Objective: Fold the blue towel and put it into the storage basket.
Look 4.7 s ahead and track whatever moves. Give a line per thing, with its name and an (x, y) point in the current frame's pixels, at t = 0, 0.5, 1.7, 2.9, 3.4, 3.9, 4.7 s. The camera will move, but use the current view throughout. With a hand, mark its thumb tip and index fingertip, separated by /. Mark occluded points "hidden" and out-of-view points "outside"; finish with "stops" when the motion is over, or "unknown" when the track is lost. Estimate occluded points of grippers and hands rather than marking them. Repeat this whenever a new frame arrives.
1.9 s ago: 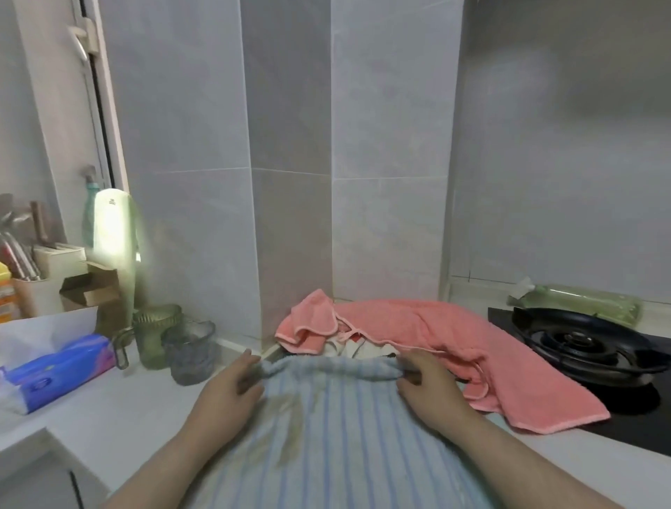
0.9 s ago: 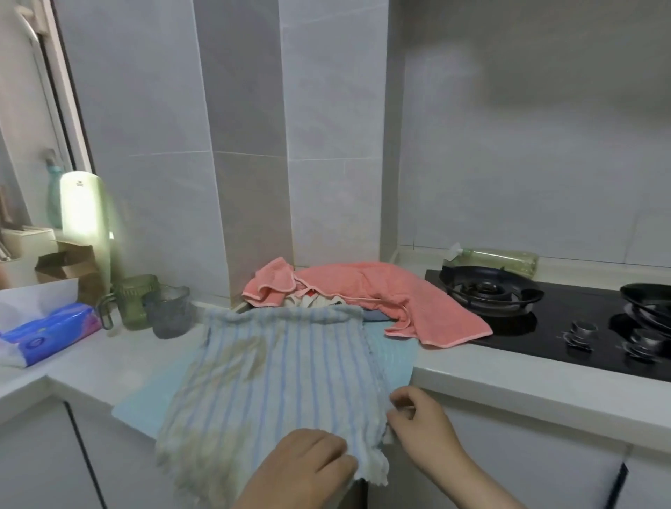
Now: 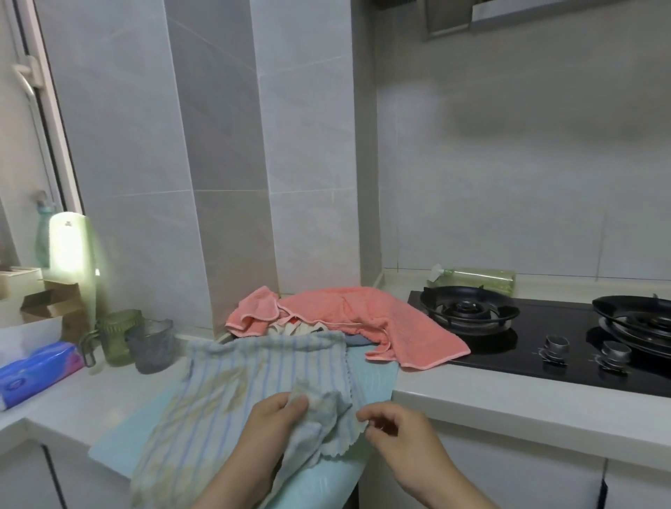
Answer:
blue striped towel: (257, 404) (249, 403) (225, 402) (221, 389) (238, 359) (252, 372) (262, 369)
left hand: (311, 398)/(309, 419) (240, 374)/(253, 377) (291, 391)/(314, 378) unknown
right hand: (365, 434)/(352, 430) (302, 381)/(294, 384) (288, 373)/(287, 363) (298, 304)/(294, 318) (290, 246)/(279, 257) (301, 258)/(291, 268) (339, 278)/(330, 288)

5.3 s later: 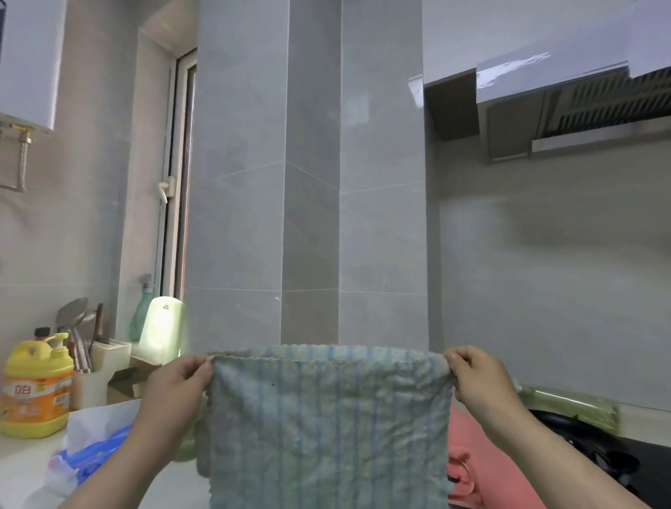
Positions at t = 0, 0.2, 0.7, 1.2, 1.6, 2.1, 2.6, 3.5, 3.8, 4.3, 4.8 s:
blue striped towel: (329, 428) (335, 415) (336, 407) (348, 430) (344, 477) outside outside outside outside outside outside
left hand: (210, 363)/(224, 371) (213, 345)/(228, 356) (226, 338)/(237, 334) (219, 342)/(230, 325) (238, 416)/(250, 405) (260, 463)/(270, 460) outside outside outside outside outside
right hand: (449, 352)/(439, 365) (456, 342)/(445, 356) (466, 325)/(456, 334) (481, 327)/(473, 341) (453, 417)/(450, 417) (439, 459)/(434, 461) outside outside outside outside outside

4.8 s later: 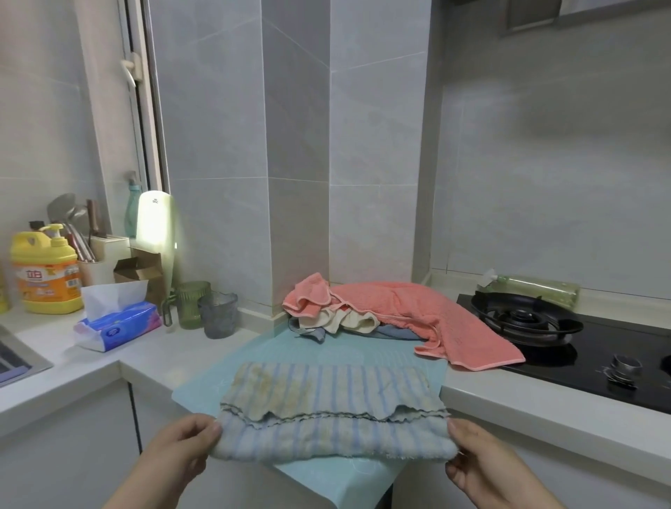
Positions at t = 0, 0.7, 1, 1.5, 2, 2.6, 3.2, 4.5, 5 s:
blue striped towel: (333, 411) (330, 424) (330, 423) (332, 427) (333, 437) (323, 376) (316, 375) stops
left hand: (218, 428)/(217, 437) (240, 431)/(232, 415) (257, 437)/(270, 420) (251, 411)/(245, 427) (253, 389)/(242, 361) (250, 328)/(249, 336) (260, 347)/(241, 338) (227, 383)/(234, 389) (216, 415)/(226, 413)
right hand: (441, 423)/(438, 425) (424, 426)/(426, 418) (411, 435)/(394, 414) (428, 419)/(417, 418) (418, 394)/(418, 383) (400, 333)/(385, 336) (381, 337)/(382, 330) (400, 381)/(398, 387) (415, 401)/(410, 405)

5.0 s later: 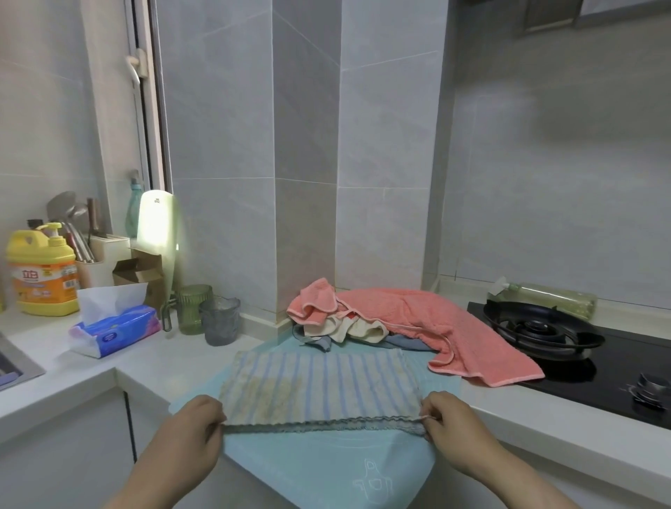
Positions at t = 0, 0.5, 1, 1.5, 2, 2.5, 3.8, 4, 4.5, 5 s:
blue striped towel: (321, 390) (322, 388) (326, 391) (325, 392) (378, 394) (395, 402) (343, 389) (339, 387) (325, 389) (325, 393)
left hand: (216, 431)/(227, 430) (294, 374)/(296, 352) (314, 411)/(300, 371) (297, 392)/(297, 369) (361, 382)/(354, 355) (410, 429)/(385, 371) (328, 376)/(333, 355) (305, 376)/(325, 360) (278, 377)/(300, 358) (284, 383)/(289, 365)
right hand: (429, 419)/(424, 424) (355, 393)/(355, 370) (396, 375)/(404, 386) (396, 367)/(401, 375) (456, 376)/(440, 367) (473, 375)/(458, 373) (357, 421)/(360, 396) (352, 411)/(355, 388) (364, 409)/(349, 374) (363, 428)/(342, 390)

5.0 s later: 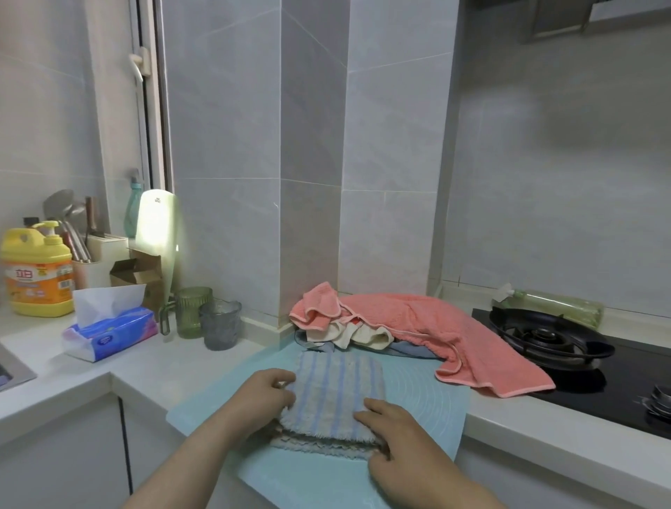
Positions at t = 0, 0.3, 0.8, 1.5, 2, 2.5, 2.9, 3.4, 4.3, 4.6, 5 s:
blue striped towel: (330, 403) (341, 409) (352, 410) (353, 401) (346, 413) (348, 411) (338, 400) (359, 380) (339, 395) (346, 406) (346, 408)
left hand: (288, 391)/(293, 372) (341, 358)/(344, 342) (351, 386)/(339, 357) (355, 390)/(342, 357) (329, 377)/(333, 357) (332, 380)/(328, 359) (311, 365)/(293, 342) (328, 372)/(341, 353) (308, 397)/(318, 386) (311, 414)/(311, 406) (309, 415)/(311, 385)
right hand: (371, 442)/(349, 401) (376, 363)/(367, 355) (367, 365)/(361, 365) (363, 366)/(369, 367) (357, 381)/(360, 365) (373, 381)/(383, 397) (368, 384)/(368, 380) (382, 325)/(365, 317) (373, 406)/(362, 378) (383, 412)/(367, 390) (379, 413)/(370, 390)

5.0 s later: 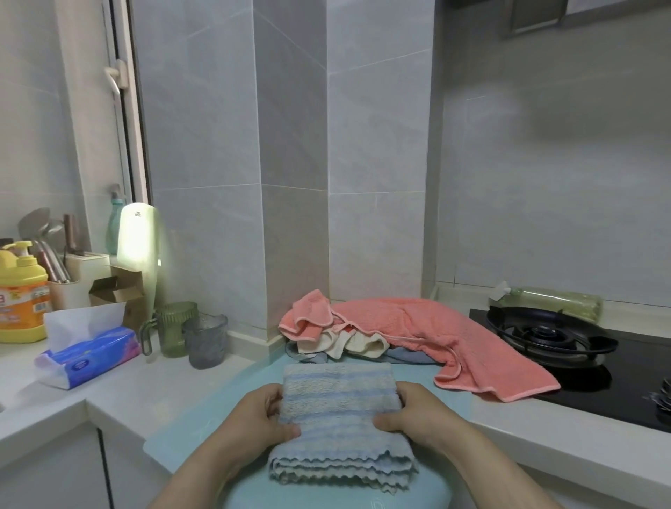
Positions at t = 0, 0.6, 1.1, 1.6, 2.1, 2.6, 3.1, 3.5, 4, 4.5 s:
blue striped towel: (340, 424) (341, 433) (345, 442) (344, 447) (342, 451) (339, 455) (351, 450) (356, 456) (348, 451) (342, 445)
left hand: (300, 434)/(301, 401) (303, 438)/(312, 413) (291, 448)/(307, 430) (278, 455)/(288, 455) (291, 469)/(310, 427) (267, 492)/(288, 470) (330, 417)/(328, 416) (344, 451)/(342, 392) (337, 431)/(316, 384) (309, 466)/(300, 422)
right hand: (375, 427)/(365, 402) (379, 436)/(366, 415) (391, 429)/(366, 416) (393, 396)/(378, 398) (404, 451)/(380, 421) (403, 466)/(377, 454) (373, 422)/(362, 406) (377, 440)/(360, 398) (356, 442)/(383, 389) (370, 458)/(383, 421)

